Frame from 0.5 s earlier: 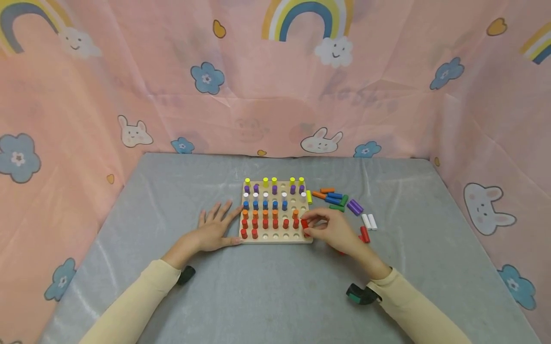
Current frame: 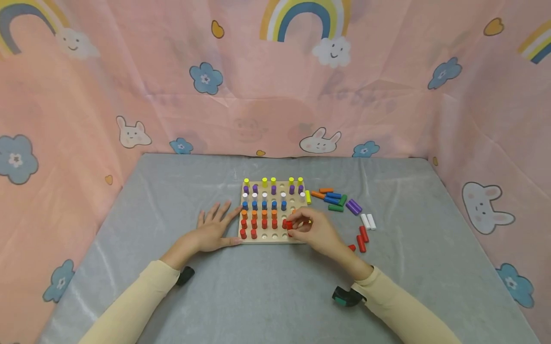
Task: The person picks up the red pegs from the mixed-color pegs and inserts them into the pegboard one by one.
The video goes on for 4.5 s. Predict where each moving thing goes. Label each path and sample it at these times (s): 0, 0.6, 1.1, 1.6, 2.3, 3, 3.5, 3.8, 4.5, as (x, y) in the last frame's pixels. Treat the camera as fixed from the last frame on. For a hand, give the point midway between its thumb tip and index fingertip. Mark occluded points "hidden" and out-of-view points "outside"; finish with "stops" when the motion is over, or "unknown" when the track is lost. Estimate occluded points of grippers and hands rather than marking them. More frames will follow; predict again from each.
red peg: (288, 226) (278, 227) (272, 229) (267, 230) (266, 231) stops
right hand: (295, 226) (284, 228) (277, 230) (272, 231) (271, 231) (271, 233) (271, 234) (271, 233) (286, 224)

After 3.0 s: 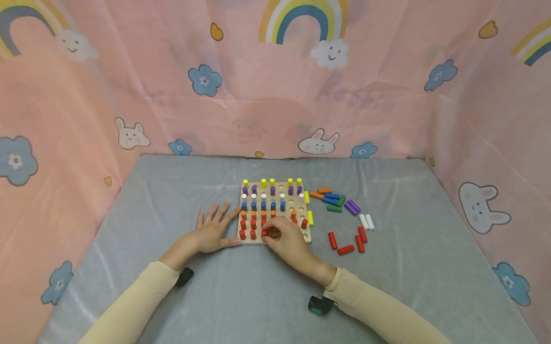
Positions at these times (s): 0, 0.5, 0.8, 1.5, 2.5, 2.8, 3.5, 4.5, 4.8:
red peg: (332, 241) (332, 241) (332, 241) (332, 241) (332, 241) (332, 241) (331, 240) (329, 237) (321, 234)
right hand: (270, 233) (270, 234) (270, 234) (285, 225) (332, 221) (336, 227) (334, 235) (334, 236) (327, 233)

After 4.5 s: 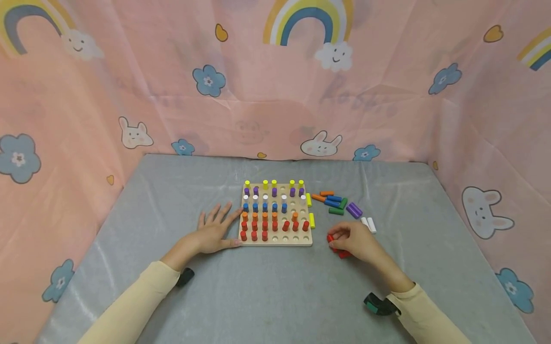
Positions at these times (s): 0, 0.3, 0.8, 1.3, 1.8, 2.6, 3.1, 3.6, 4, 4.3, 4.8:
red peg: (331, 240) (322, 237) (307, 236) (296, 235) (287, 235) (280, 232) (277, 232) (277, 234) stops
right hand: (336, 239) (328, 236) (311, 236) (302, 236) (293, 236) (285, 233) (283, 233) (282, 234) (282, 234) (283, 234) (289, 230)

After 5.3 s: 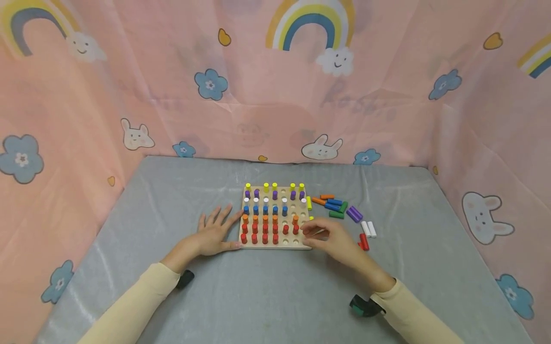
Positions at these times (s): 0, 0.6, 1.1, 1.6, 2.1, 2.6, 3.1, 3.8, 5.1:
red peg: (347, 257) (347, 257) (347, 257) (345, 257) (344, 256) (343, 256) (335, 251) (317, 244) (301, 236)
right hand: (309, 234) (334, 243) (345, 252) (347, 257) (347, 258) (346, 257) (339, 252) (322, 246) (304, 237)

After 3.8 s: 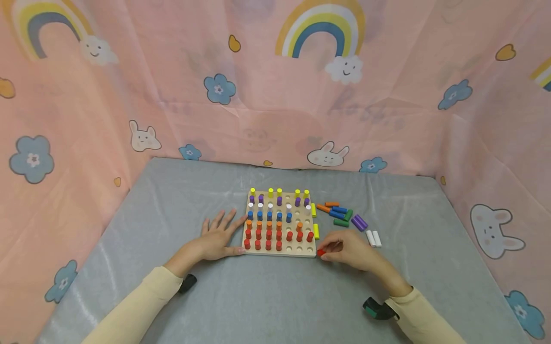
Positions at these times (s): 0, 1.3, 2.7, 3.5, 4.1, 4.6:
red peg: (321, 252) (305, 242) (293, 243) stops
right hand: (325, 253) (308, 244) (298, 244) (296, 245) (297, 245) (314, 240)

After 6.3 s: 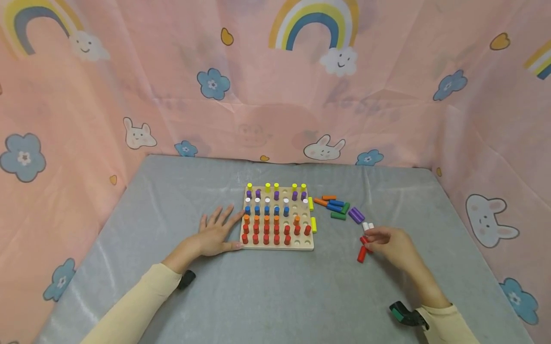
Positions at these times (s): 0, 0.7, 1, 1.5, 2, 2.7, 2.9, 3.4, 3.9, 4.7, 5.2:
red peg: (367, 243) (364, 243) (364, 242) (363, 237) (351, 232) (330, 231) (325, 232) (316, 232) (309, 232) (305, 234) (300, 237)
right hand: (371, 239) (367, 241) (368, 241) (368, 238) (357, 232) (336, 232) (331, 234) (322, 235) (315, 234) (310, 235) (306, 238)

